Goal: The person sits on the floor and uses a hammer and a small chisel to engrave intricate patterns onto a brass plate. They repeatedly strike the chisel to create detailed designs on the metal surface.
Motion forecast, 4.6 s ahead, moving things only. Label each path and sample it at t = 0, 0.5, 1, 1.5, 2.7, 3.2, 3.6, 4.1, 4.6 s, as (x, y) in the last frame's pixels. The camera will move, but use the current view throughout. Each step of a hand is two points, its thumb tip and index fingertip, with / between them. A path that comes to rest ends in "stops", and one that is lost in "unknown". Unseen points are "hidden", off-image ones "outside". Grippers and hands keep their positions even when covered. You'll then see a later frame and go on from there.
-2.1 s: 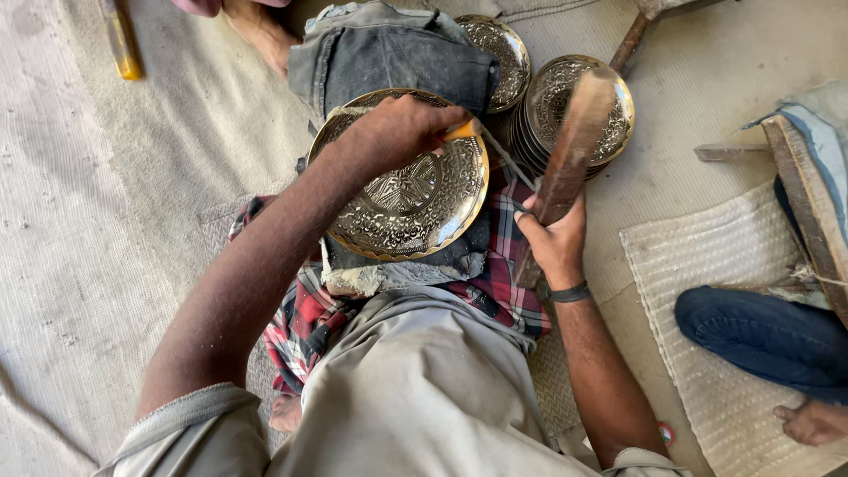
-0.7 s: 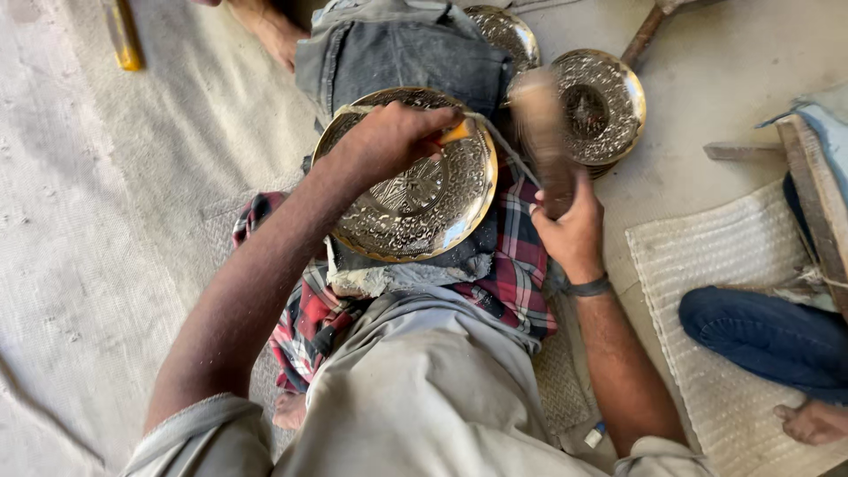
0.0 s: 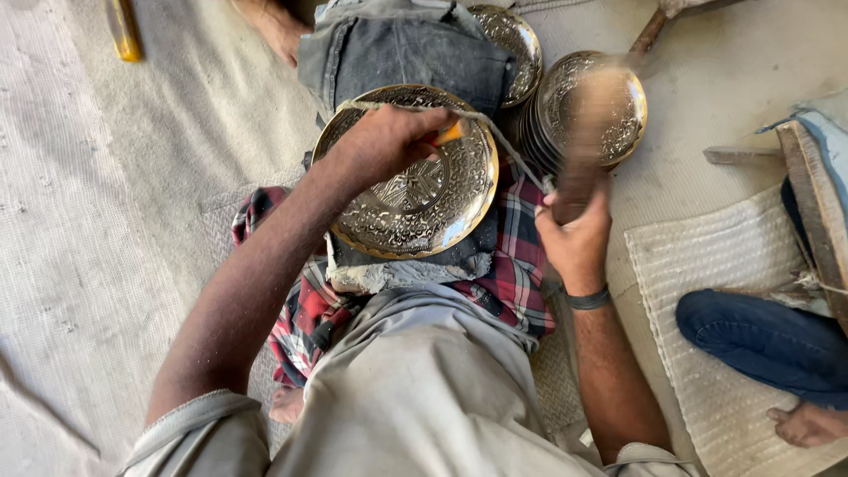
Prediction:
small chisel with orange handle: (445, 135) (460, 133) (465, 139) (463, 141) (460, 153) (459, 156) (457, 159) (451, 161) (444, 159)
wooden mallet stick: (580, 166) (550, 191) (556, 169) (565, 182) (578, 211) (534, 201) (528, 203) (552, 206) (571, 203)
left hand: (439, 158)/(449, 123) (463, 152)/(475, 112) (460, 149)/(480, 120) (454, 153)/(478, 125) (451, 168)/(479, 138) (448, 174)/(476, 144) (445, 174)/(472, 143) stops
right hand: (543, 203)/(573, 170) (528, 232)/(553, 195) (546, 212)/(571, 176) (539, 221)/(566, 190) (538, 240)/(570, 211) (536, 246)/(557, 207) (535, 253)/(556, 214) (525, 245)/(548, 215) (534, 235)/(562, 204)

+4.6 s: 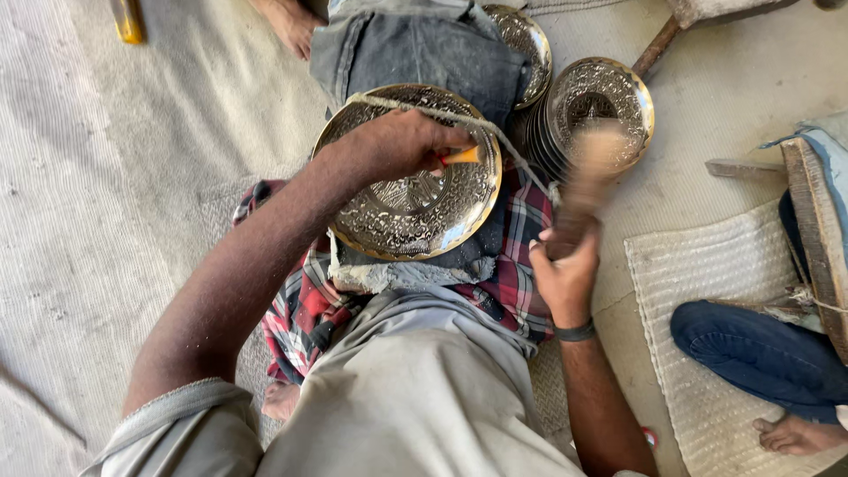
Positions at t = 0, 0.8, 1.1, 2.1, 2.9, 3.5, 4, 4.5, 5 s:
small chisel with orange handle: (456, 158) (245, 214) (421, 127) (420, 134) stops
wooden mallet stick: (579, 209) (554, 234) (579, 227) (564, 152) (572, 160) (555, 137) (564, 160) (554, 156) (544, 148)
left hand: (452, 173)/(479, 145) (287, 231)/(255, 211) (435, 151)/(416, 103) (430, 149)/(417, 105) (431, 154)/(421, 108) (427, 154)/(421, 107) (430, 155)/(423, 108) stops
right hand: (540, 239)/(569, 210) (526, 243)/(544, 224) (538, 247)/(562, 229) (576, 171)/(564, 109) (575, 180)/(570, 117) (564, 182)/(581, 115) (573, 183)/(563, 124) (562, 187)/(564, 117) (557, 193)/(573, 121)

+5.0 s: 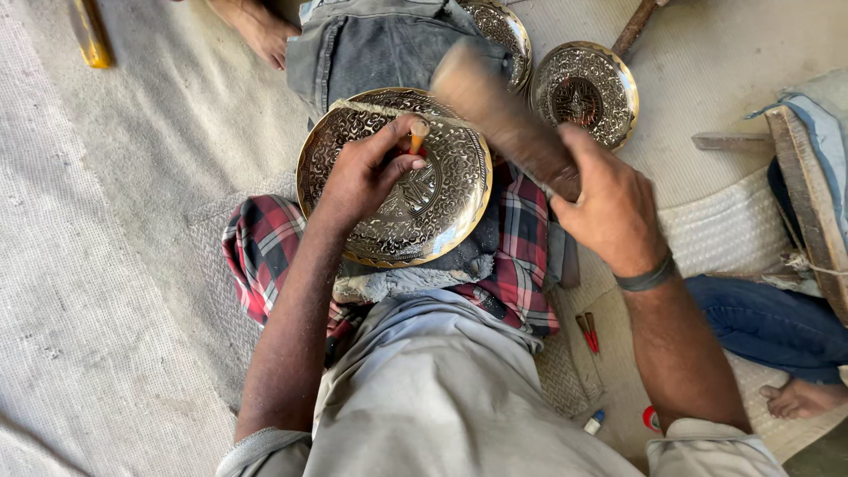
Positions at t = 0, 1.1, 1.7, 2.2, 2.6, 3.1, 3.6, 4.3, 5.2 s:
wooden mallet stick: (537, 148) (592, 124) (540, 137) (553, 171) (597, 122) (583, 127) (541, 170) (539, 186) (523, 176)
left hand: (424, 167)/(418, 113) (423, 172)/(414, 126) (422, 172)/(416, 123) (425, 171)/(422, 125) (425, 173)/(423, 125) (424, 174)/(424, 124) (422, 175)/(425, 126) (416, 171)/(421, 126) (419, 162)/(399, 125)
right hand: (552, 191)/(565, 120) (549, 173)/(576, 124) (547, 190)/(561, 122) (569, 196)/(561, 134) (548, 177)/(566, 142) (548, 183)/(569, 134) (552, 199)/(555, 145) (552, 221)/(559, 158) (531, 216)/(543, 156)

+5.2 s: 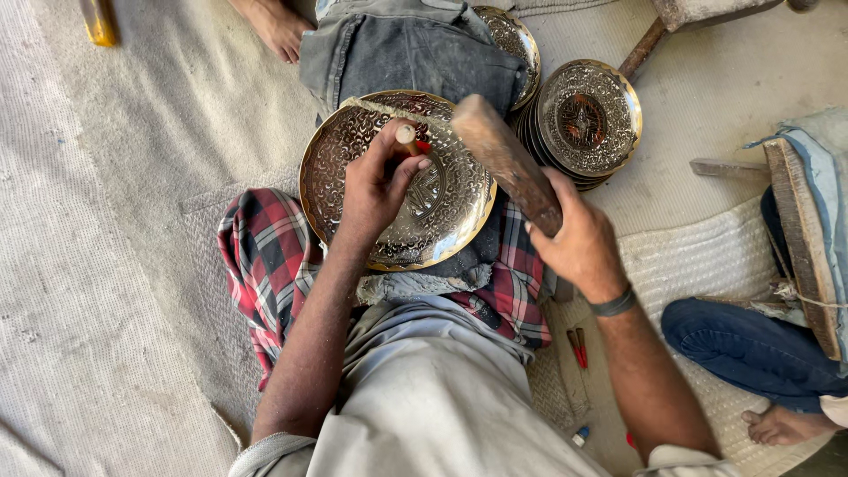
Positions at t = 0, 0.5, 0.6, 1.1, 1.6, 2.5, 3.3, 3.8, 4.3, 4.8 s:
wooden mallet stick: (525, 186) (541, 115) (580, 147) (542, 131) (532, 142) (560, 117) (548, 151) (567, 121) (543, 136) (548, 164)
left hand: (425, 164)/(408, 125) (426, 158)/(404, 121) (426, 157)/(404, 119) (429, 158)/(410, 117) (427, 158)/(410, 123) (431, 164)/(418, 116) (432, 164)/(422, 117) stops
right hand: (529, 225)/(546, 167) (550, 154)/(546, 86) (585, 153)/(551, 98) (562, 175)/(567, 95) (549, 181)/(545, 106) (551, 171)/(567, 100) (563, 188)/(562, 113) (551, 179)/(569, 111) (558, 185)/(570, 123) (561, 202)/(564, 134)

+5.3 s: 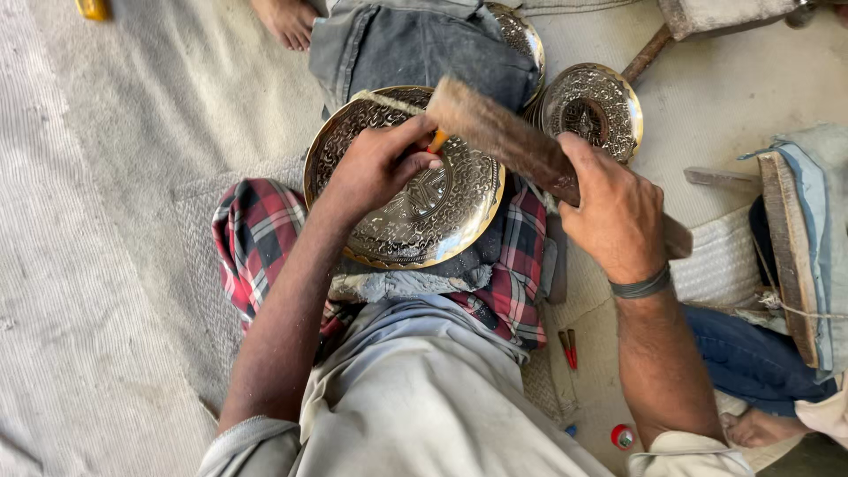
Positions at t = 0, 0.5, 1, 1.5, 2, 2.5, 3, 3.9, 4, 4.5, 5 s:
small chisel with orange handle: (436, 142) (437, 141) (434, 138) (428, 141) (410, 142) (415, 140) (415, 143) (425, 147) (424, 149) (301, 172) (215, 271)
wooden mallet stick: (554, 167) (554, 169) (564, 147) (541, 163) (550, 114) (535, 140) (537, 152) (538, 155) (544, 147) (564, 200) (535, 224)
left hand: (440, 164)/(443, 113) (440, 166)/(444, 116) (437, 165)/(449, 114) (432, 166)/(434, 116) (421, 165)/(409, 119) (420, 163)/(408, 118) (420, 165)/(412, 121) (429, 173)/(429, 123) (429, 174)/(431, 125) (322, 189)/(291, 153) (227, 272)/(189, 259)
right hand: (571, 194)/(572, 136) (563, 202)/(566, 140) (551, 203)/(573, 149) (560, 207)/(573, 144) (552, 159)/(567, 92) (561, 176)/(561, 102) (559, 184)/(557, 118) (553, 192)/(569, 131) (549, 195)/(569, 129) (524, 238)/(550, 208) (509, 236)/(522, 218)

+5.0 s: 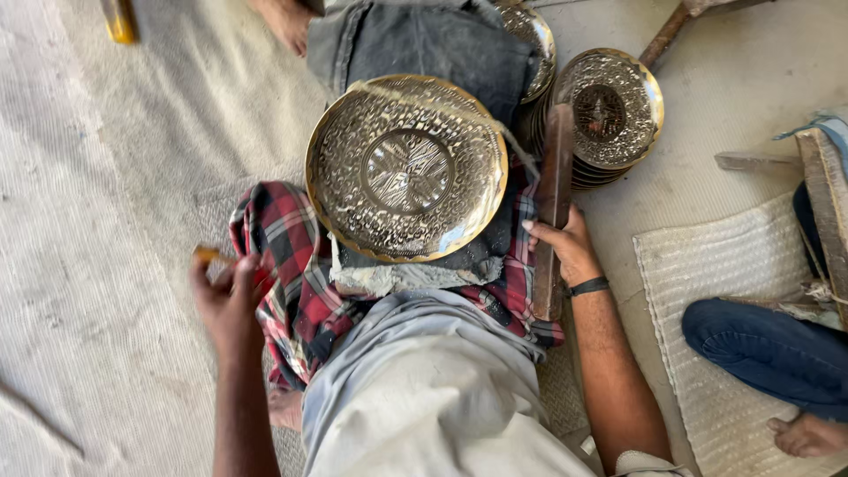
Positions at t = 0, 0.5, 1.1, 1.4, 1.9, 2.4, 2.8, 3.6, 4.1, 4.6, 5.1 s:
small chisel with orange handle: (236, 266) (423, 161) (429, 167) (439, 165) (439, 173) (436, 169) (436, 180) stops
wooden mallet stick: (553, 212) (571, 217) (592, 177) (576, 170) (587, 184) (568, 150) (556, 180) (555, 188) (564, 206) (582, 173) (586, 175)
left hand: (246, 267)/(213, 256) (438, 178)/(418, 142) (449, 177)/(433, 162) (446, 180)/(435, 148) (446, 188)/(438, 160) (442, 192)/(434, 153) (444, 194)/(432, 152) (441, 200)/(433, 159) (440, 206)/(431, 176) stops
right hand: (525, 225)/(540, 206) (525, 248)/(561, 213) (591, 201)/(570, 134) (585, 184)/(572, 127) (594, 202)/(572, 144) (575, 195)/(591, 125) (576, 217)/(574, 143) (571, 221)/(570, 156) (578, 227)/(568, 170) (557, 216)/(573, 174) (545, 224)/(562, 179)

